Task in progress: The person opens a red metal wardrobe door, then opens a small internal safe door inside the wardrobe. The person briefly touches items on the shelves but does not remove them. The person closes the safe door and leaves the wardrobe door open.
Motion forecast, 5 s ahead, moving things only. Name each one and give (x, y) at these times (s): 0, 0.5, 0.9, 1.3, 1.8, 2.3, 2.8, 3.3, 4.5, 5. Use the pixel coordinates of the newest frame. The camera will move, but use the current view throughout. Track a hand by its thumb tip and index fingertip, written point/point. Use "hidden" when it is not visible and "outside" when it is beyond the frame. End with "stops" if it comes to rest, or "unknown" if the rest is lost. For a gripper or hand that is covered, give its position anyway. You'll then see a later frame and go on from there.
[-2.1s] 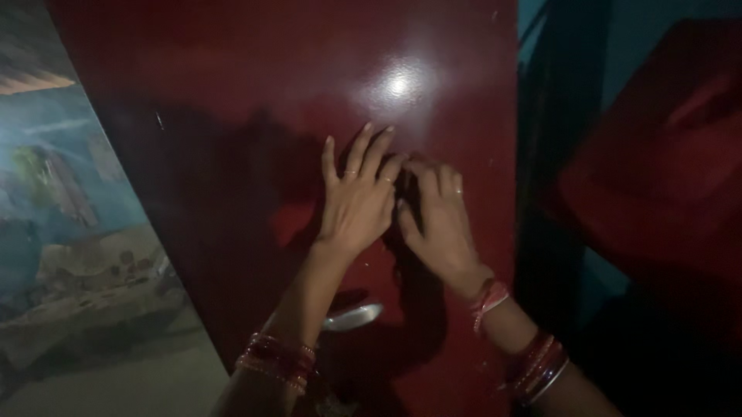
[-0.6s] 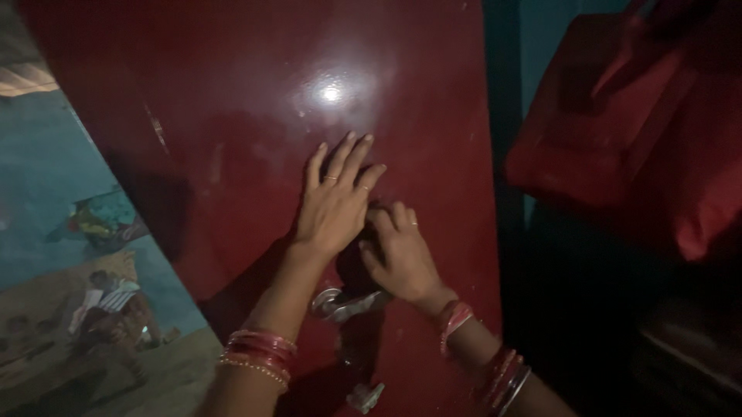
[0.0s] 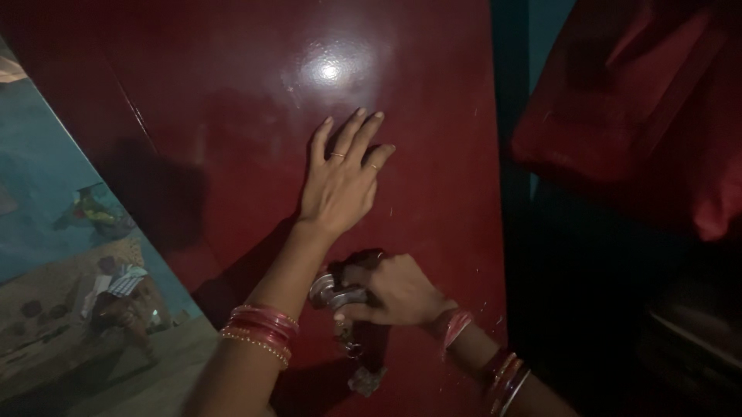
red metal wardrobe door with handle: (348, 197) (344, 199) (355, 204) (358, 205) (358, 209) (364, 215) (364, 214) (366, 216) (378, 222) (384, 225)
left hand: (373, 178)/(386, 148) (373, 176)/(387, 148) (375, 182)/(389, 157) (375, 183)/(392, 158) (378, 195)/(393, 169) (371, 212)/(392, 186) (368, 226)/(391, 201) (370, 228)/(389, 207) (308, 240)/(235, 184) (240, 218)/(184, 190)
right hand: (339, 316)/(350, 282) (338, 318)/(342, 321) (343, 314)/(349, 296) (329, 306)/(346, 284) (333, 306)/(337, 285) (330, 304)/(334, 289) (335, 308)/(330, 298) (332, 305)/(330, 295) (340, 316)/(337, 302) (335, 319)/(340, 309)

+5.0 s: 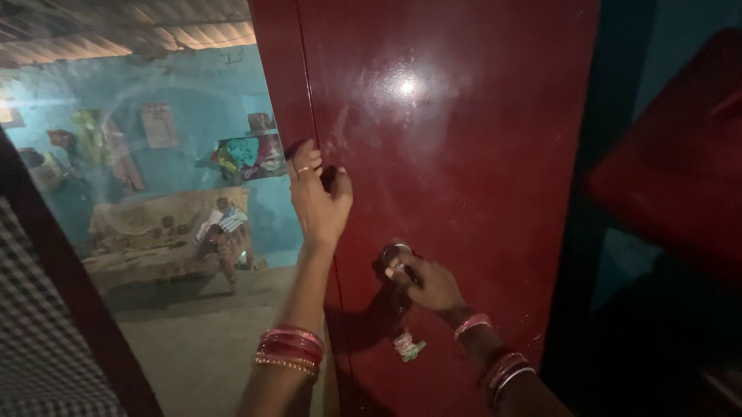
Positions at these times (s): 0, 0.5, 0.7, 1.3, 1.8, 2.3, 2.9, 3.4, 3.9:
red metal wardrobe door with handle: (446, 208) (442, 202) (440, 208) (440, 202) (439, 196) (435, 193) stops
mirrored wardrobe door: (180, 220) (180, 220) (180, 220) (162, 214) (155, 209) (149, 203) (146, 201) (148, 204) (145, 198)
left hand: (340, 171)/(309, 140) (311, 160)/(316, 159) (313, 155)/(306, 153) (313, 183)/(305, 170) (294, 204)/(307, 192) (293, 208)/(298, 197) (294, 217)/(295, 206) (285, 226)/(283, 217) (289, 215)/(275, 212)
right hand: (388, 272)/(392, 268) (390, 276)/(389, 260) (385, 276)/(391, 269) (384, 277)/(388, 269) (392, 281)/(389, 271) (387, 284)/(386, 275) (398, 287)/(400, 281) (399, 292)/(394, 284) (399, 289)/(394, 283)

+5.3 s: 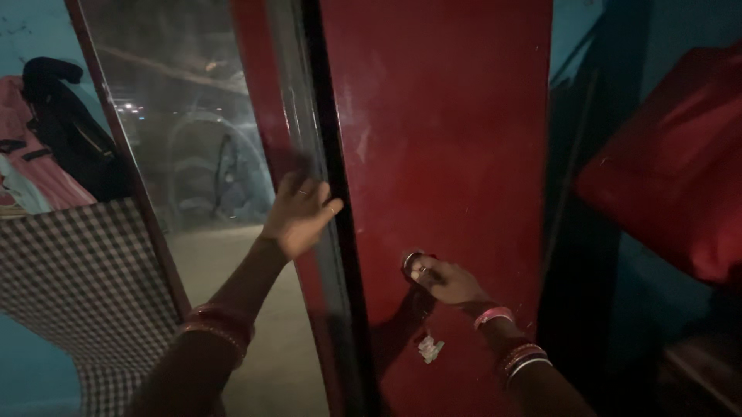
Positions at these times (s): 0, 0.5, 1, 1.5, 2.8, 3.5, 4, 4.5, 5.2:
red metal wardrobe door with handle: (446, 208) (446, 210) (448, 200) (452, 221) (475, 235) (516, 195) (553, 182) (546, 185) (556, 168)
mirrored wardrobe door: (232, 214) (227, 219) (200, 207) (196, 211) (203, 216) (199, 183) (184, 159) (184, 157) (150, 158)
left hand: (317, 220)/(338, 205) (314, 214)/(324, 211) (320, 253)/(310, 215) (312, 221)/(302, 213) (319, 244)/(314, 217) (304, 256)/(302, 238) (279, 256)/(279, 241) (270, 249)/(277, 232) (224, 253)/(225, 245)
right hand: (419, 277)/(415, 268) (420, 270)/(417, 265) (431, 279)/(428, 268) (429, 301)/(447, 265) (437, 247)/(476, 194) (500, 250)/(534, 205) (552, 240)/(588, 219) (564, 262)/(577, 195) (558, 273)/(574, 220)

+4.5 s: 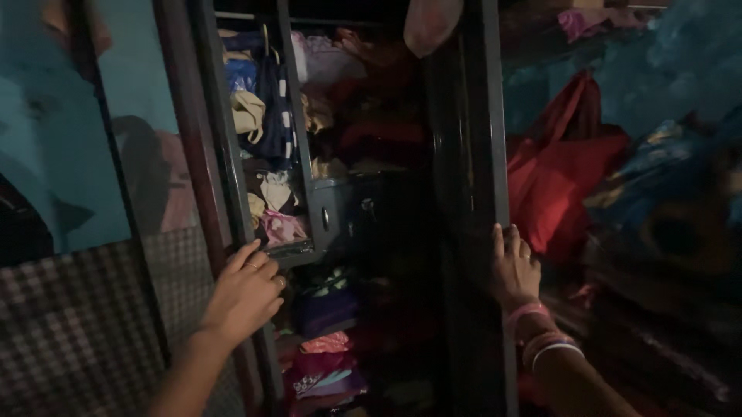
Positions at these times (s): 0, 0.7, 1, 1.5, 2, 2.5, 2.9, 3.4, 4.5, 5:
red metal wardrobe door with handle: (478, 220) (472, 210) (468, 211) (472, 205) (462, 207) (480, 194) (493, 187) (491, 188) (496, 171) (487, 167)
mirrored wardrobe door: (185, 220) (160, 221) (142, 232) (139, 236) (147, 223) (154, 203) (170, 204) (169, 212) (162, 229) (170, 224)
left hand: (279, 301)/(282, 283) (243, 308)/(241, 301) (218, 320)/(209, 314) (202, 269)/(206, 251) (212, 257)/(218, 228) (213, 238)/(213, 238) (211, 223)/(211, 222) (215, 224)/(219, 209) (184, 246)/(193, 240) (194, 250)/(203, 243)
right hand: (501, 272)/(499, 224) (493, 284)/(493, 245) (492, 282)/(496, 242) (496, 268)/(496, 238) (490, 259)/(490, 245) (512, 258)/(509, 233) (529, 248)/(527, 224) (537, 245)/(532, 223) (532, 230)/(529, 216) unknown

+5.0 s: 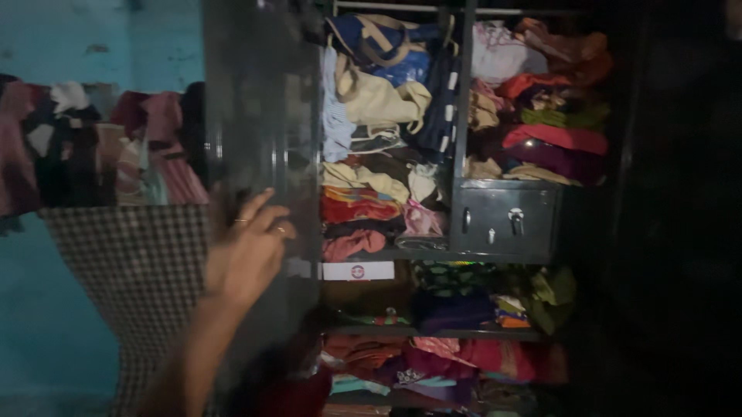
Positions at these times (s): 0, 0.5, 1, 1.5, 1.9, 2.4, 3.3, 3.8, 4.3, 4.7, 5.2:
red metal wardrobe door with handle: (691, 231) (679, 224) (725, 269) (731, 276) (721, 270) (736, 283) stops
mirrored wardrobe door: (264, 214) (209, 178) (256, 168) (270, 169) (278, 168) (273, 164) (125, 151) (34, 155) outside outside (11, 172)
left hand: (277, 244)/(288, 239) (308, 233)/(313, 234) (319, 229)/(325, 225) (329, 223)/(328, 223) (335, 227)/(338, 227) (325, 228)/(332, 223) (249, 198)/(250, 186) (226, 200)/(233, 187) (207, 209)/(220, 195) (200, 219)/(214, 204) (183, 209)/(197, 210)

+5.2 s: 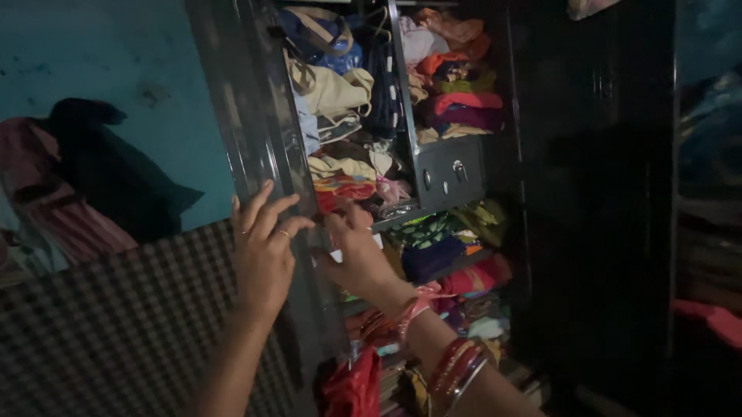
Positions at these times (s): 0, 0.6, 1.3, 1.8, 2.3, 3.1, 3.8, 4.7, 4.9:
mirrored wardrobe door: (278, 208) (221, 206) (199, 221) (203, 224) (325, 262) stops
left hand: (282, 230)/(305, 225) (224, 240)/(239, 236) (184, 240)/(202, 242) (192, 270)/(202, 257) (235, 320)/(231, 283) outside outside outside/(707, 360) outside/(715, 275)
right hand: (319, 255)/(321, 220) (234, 291)/(222, 256) (220, 304)/(220, 266) (370, 277)/(370, 238) (564, 315)/(567, 263) outside outside outside outside

